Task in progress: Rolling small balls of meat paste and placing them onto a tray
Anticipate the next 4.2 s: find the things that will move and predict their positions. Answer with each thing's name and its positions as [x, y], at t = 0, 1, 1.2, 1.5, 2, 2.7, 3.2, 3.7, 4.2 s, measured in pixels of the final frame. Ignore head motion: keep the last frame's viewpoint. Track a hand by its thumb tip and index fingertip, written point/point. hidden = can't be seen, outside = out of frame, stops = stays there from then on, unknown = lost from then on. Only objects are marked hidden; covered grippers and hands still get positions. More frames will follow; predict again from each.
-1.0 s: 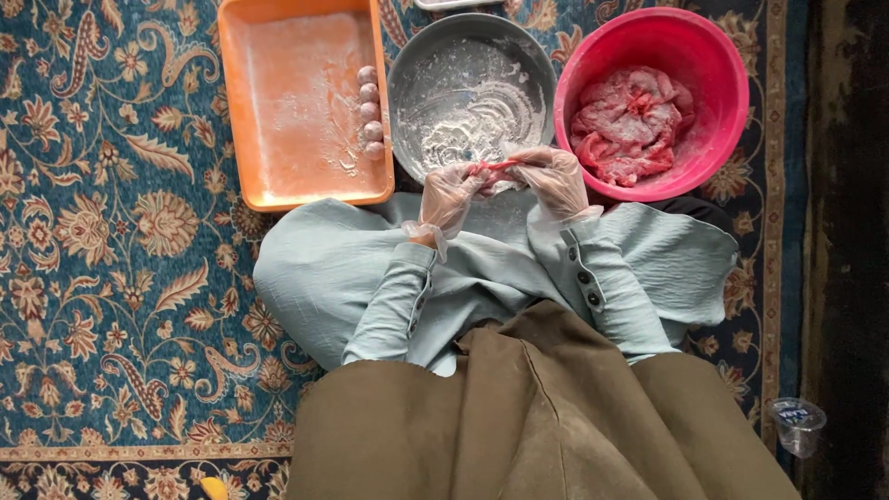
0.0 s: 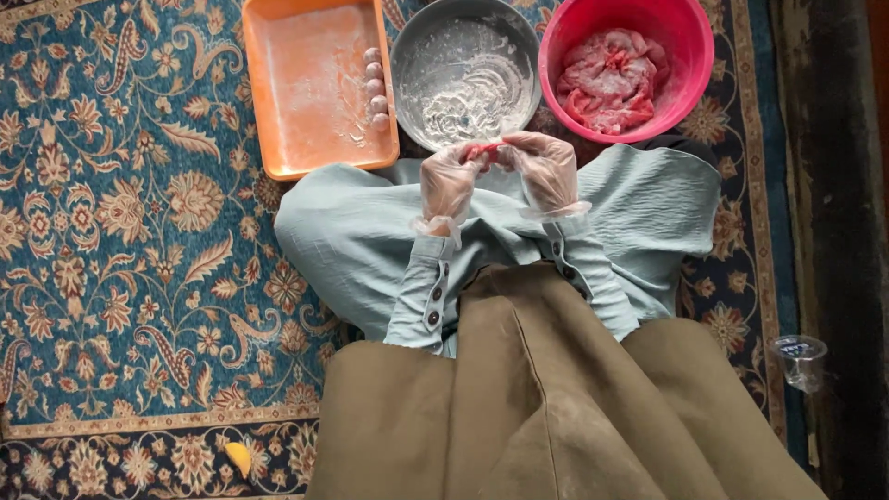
small piece of pink meat paste: [485, 150] [491, 154] [489, 151] [492, 141] [479, 125] [471, 97] [472, 94] [461, 87] [464, 117]
left hand: [486, 154]/[486, 149] [504, 152]/[486, 138] [509, 153]/[491, 135] [493, 146]/[487, 136] [495, 124]/[488, 122] [460, 96]/[459, 99] [452, 98]/[448, 98] [473, 99]/[466, 80] [470, 115]/[470, 110]
right hand: [502, 151]/[500, 140] [511, 154]/[500, 133] [502, 162]/[500, 136] [489, 155]/[491, 131] [484, 143]/[473, 114] [488, 98]/[489, 78] [499, 88]/[506, 67] [473, 107]/[477, 65] [463, 125]/[455, 96]

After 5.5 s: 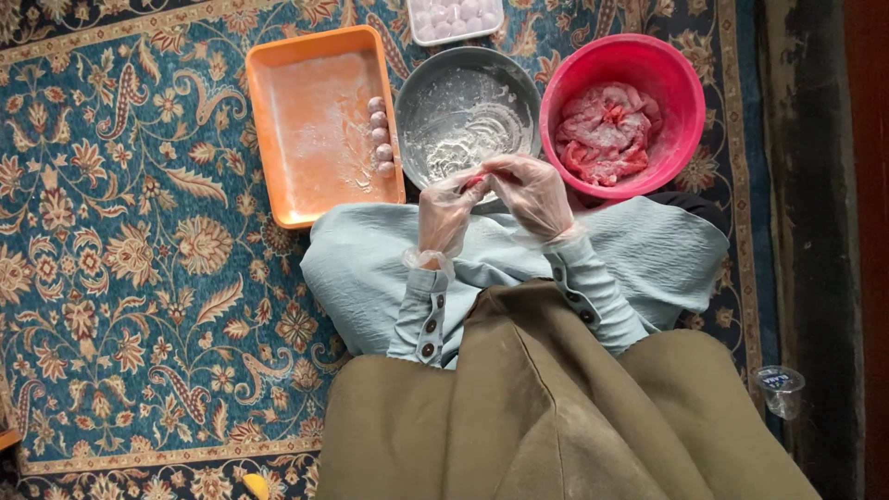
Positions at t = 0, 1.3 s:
left hand: [489, 182]/[487, 167] [485, 170]/[474, 149]
right hand: [490, 175]/[479, 165] [500, 193]/[486, 153]

